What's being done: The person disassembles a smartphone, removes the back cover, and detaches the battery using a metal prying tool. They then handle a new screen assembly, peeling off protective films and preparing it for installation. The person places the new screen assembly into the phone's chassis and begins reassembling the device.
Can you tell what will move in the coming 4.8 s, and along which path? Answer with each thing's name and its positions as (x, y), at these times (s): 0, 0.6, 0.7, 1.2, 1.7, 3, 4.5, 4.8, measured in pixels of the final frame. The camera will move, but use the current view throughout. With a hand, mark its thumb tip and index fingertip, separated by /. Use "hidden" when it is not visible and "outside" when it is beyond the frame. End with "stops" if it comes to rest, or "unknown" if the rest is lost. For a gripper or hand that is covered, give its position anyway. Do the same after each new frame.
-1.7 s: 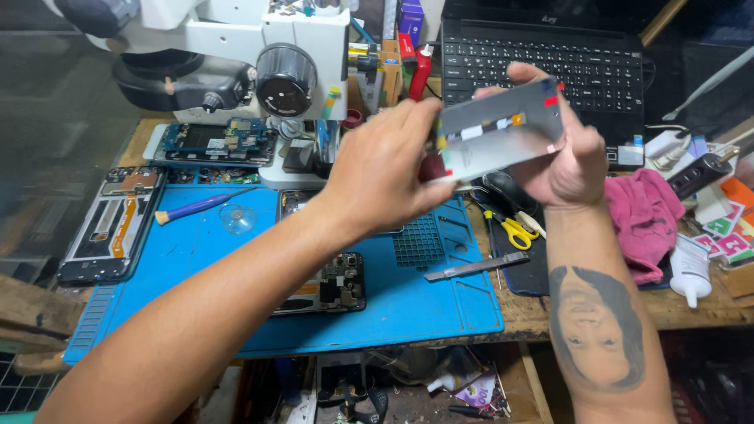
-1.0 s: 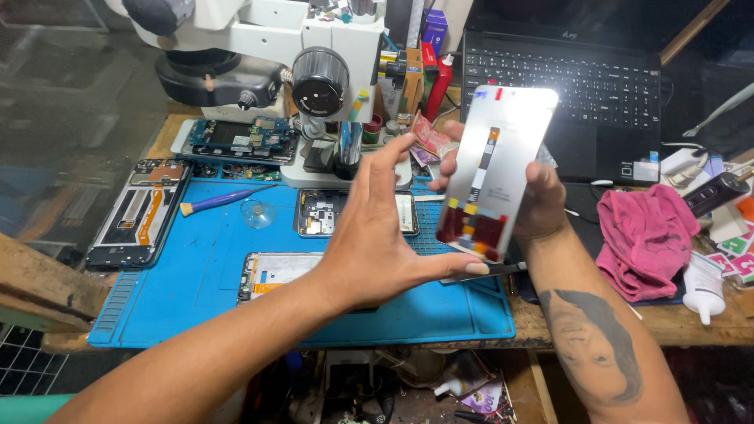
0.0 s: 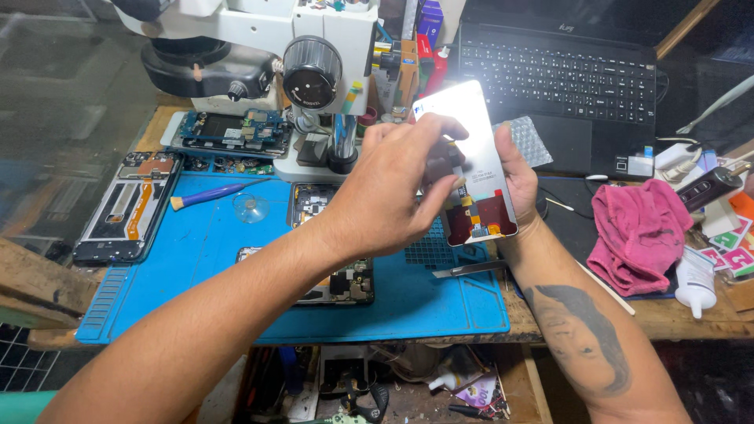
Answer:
replacement phone screen with flex cable: (469, 163) (470, 156) (470, 152) (487, 135) (474, 118) (460, 93) stops
left hand: (453, 183)/(463, 134) (451, 167)/(447, 102) (445, 162)/(427, 99) (453, 198)/(446, 181) (458, 180)/(459, 164) (447, 158)/(450, 149) (445, 155)/(449, 135) (448, 154)/(450, 134)
right hand: (510, 130)/(455, 130) (517, 119)/(453, 119) (521, 120)/(452, 115) (547, 110)/(459, 118) (531, 105)/(482, 93) (450, 143)/(454, 131) (450, 145)/(473, 126) (455, 142)/(478, 123)

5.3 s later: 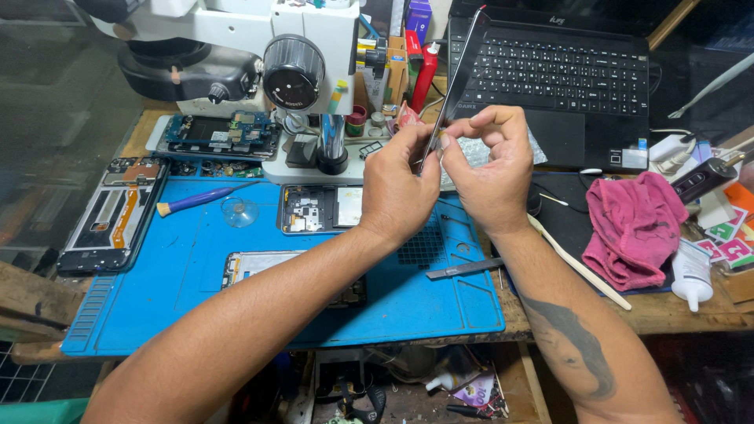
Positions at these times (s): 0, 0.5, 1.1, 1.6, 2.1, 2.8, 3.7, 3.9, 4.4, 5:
replacement phone screen with flex cable: (455, 87) (450, 85) (449, 89) (449, 90) (449, 90) (447, 91) (446, 98) (448, 103) (449, 109) (445, 110)
right hand: (446, 141)/(475, 121) (445, 143)/(477, 126) (440, 147)/(475, 130) (441, 148)/(474, 130) (441, 147)/(474, 132) (442, 144)/(473, 132) (444, 142)/(468, 132) (445, 140)/(466, 130) (451, 138)/(465, 132) (447, 142)/(458, 132)

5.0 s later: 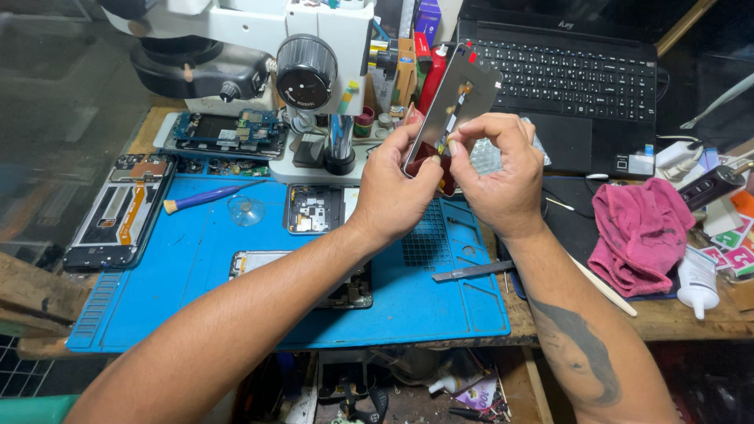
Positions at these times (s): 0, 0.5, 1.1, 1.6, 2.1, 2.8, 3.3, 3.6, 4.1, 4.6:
replacement phone screen with flex cable: (454, 111) (456, 112) (456, 113) (457, 104) (452, 91) (365, 143) (311, 209) (311, 224) (304, 238) (299, 239)
left hand: (441, 155)/(444, 129) (439, 160)/(445, 132) (436, 157)/(439, 127) (442, 155)/(435, 115) (450, 161)/(449, 109) (411, 206)/(426, 185) (347, 226)/(374, 212) (343, 234)/(371, 231) (336, 237)/(359, 224) (340, 239)/(370, 235)
right hand: (455, 143)/(466, 133) (454, 143)/(468, 135) (465, 137)/(477, 132) (474, 144)/(483, 131) (438, 170)/(472, 141) (411, 235)/(426, 181) (356, 255)/(369, 229) (359, 238)/(369, 230) stops

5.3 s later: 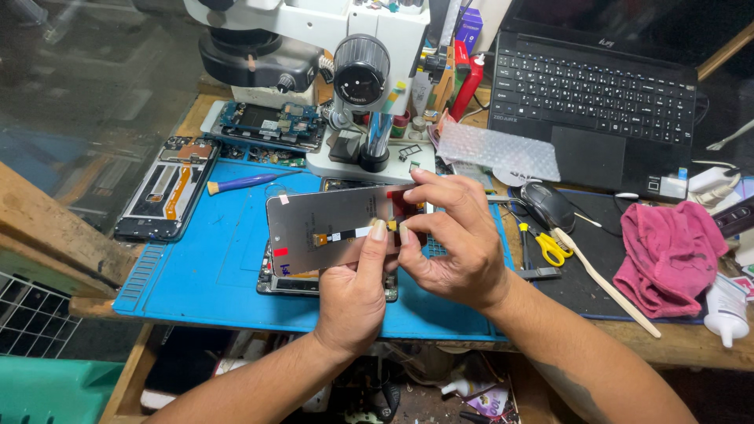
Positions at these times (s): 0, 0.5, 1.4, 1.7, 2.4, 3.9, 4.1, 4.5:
right hand: (405, 231)/(410, 226) (405, 230)/(412, 224) (407, 226)/(414, 221) (407, 226)/(414, 221) (407, 225)/(415, 221) (412, 220)/(419, 216) (411, 218)/(420, 214) (414, 215)/(421, 208)

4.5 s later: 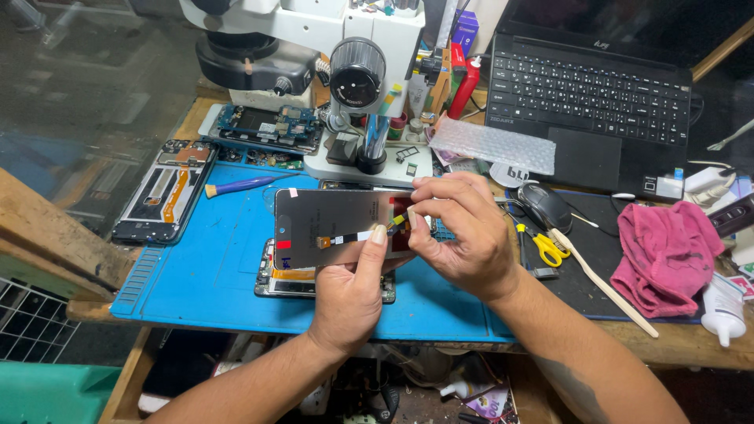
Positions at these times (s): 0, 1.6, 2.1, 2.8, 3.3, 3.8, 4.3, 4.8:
replacement phone screen with flex cable: (344, 228) (245, 244) (245, 240) (411, 271) (484, 236) (589, 203) (615, 209) (416, 245)
phone chassis with circuit board: (320, 277) (320, 277) (320, 277) (320, 277) (320, 277) (344, 273) (371, 261) (343, 232)
left hand: (380, 235)/(404, 232) (302, 256)/(302, 249) (295, 253)/(301, 247) (415, 286)/(432, 268) (468, 255)/(482, 256) (364, 319)/(375, 225) (385, 301)/(389, 233) (303, 207)/(333, 173)
right hand: (412, 217)/(419, 209) outside unknown

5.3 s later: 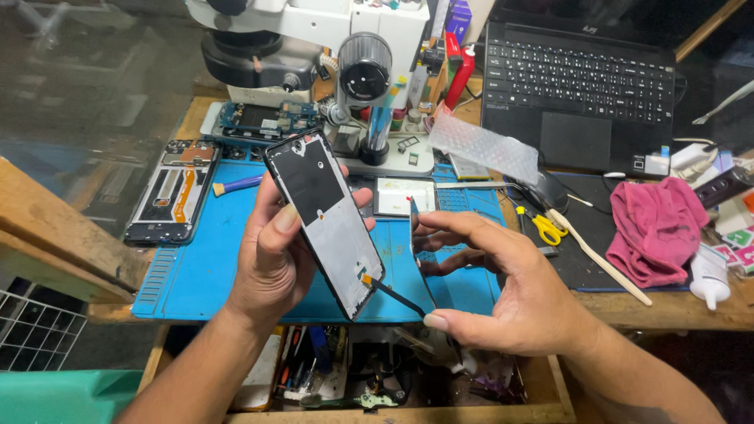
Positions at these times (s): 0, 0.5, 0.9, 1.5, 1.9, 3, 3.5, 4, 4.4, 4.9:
replacement phone screen with flex cable: (424, 271) (427, 237) (462, 228) (446, 234) (418, 227) (367, 240) (363, 238) (357, 226) (362, 232) (376, 252)
phone chassis with circuit board: (326, 225) (342, 233) (356, 240) (356, 237) (365, 243) (354, 243) (351, 240) (349, 229) (351, 234) (367, 254)
left hand: (292, 209)/(314, 158) (327, 240)/(297, 141) (351, 270)/(338, 179) (347, 275)/(334, 192) (355, 282)/(341, 200) (358, 280)/(351, 202) (361, 278)/(342, 168) (364, 274)/(349, 174) (376, 282)/(350, 179) (388, 302)/(364, 192)
right hand: (433, 320)/(422, 215) (430, 278)/(425, 181) (469, 266)/(465, 163) (445, 280)/(445, 184) (421, 274)/(416, 183) (382, 290)/(379, 192) (378, 295)/(370, 202) (377, 289)/(362, 219) (385, 293)/(369, 228) (411, 287)/(379, 249)

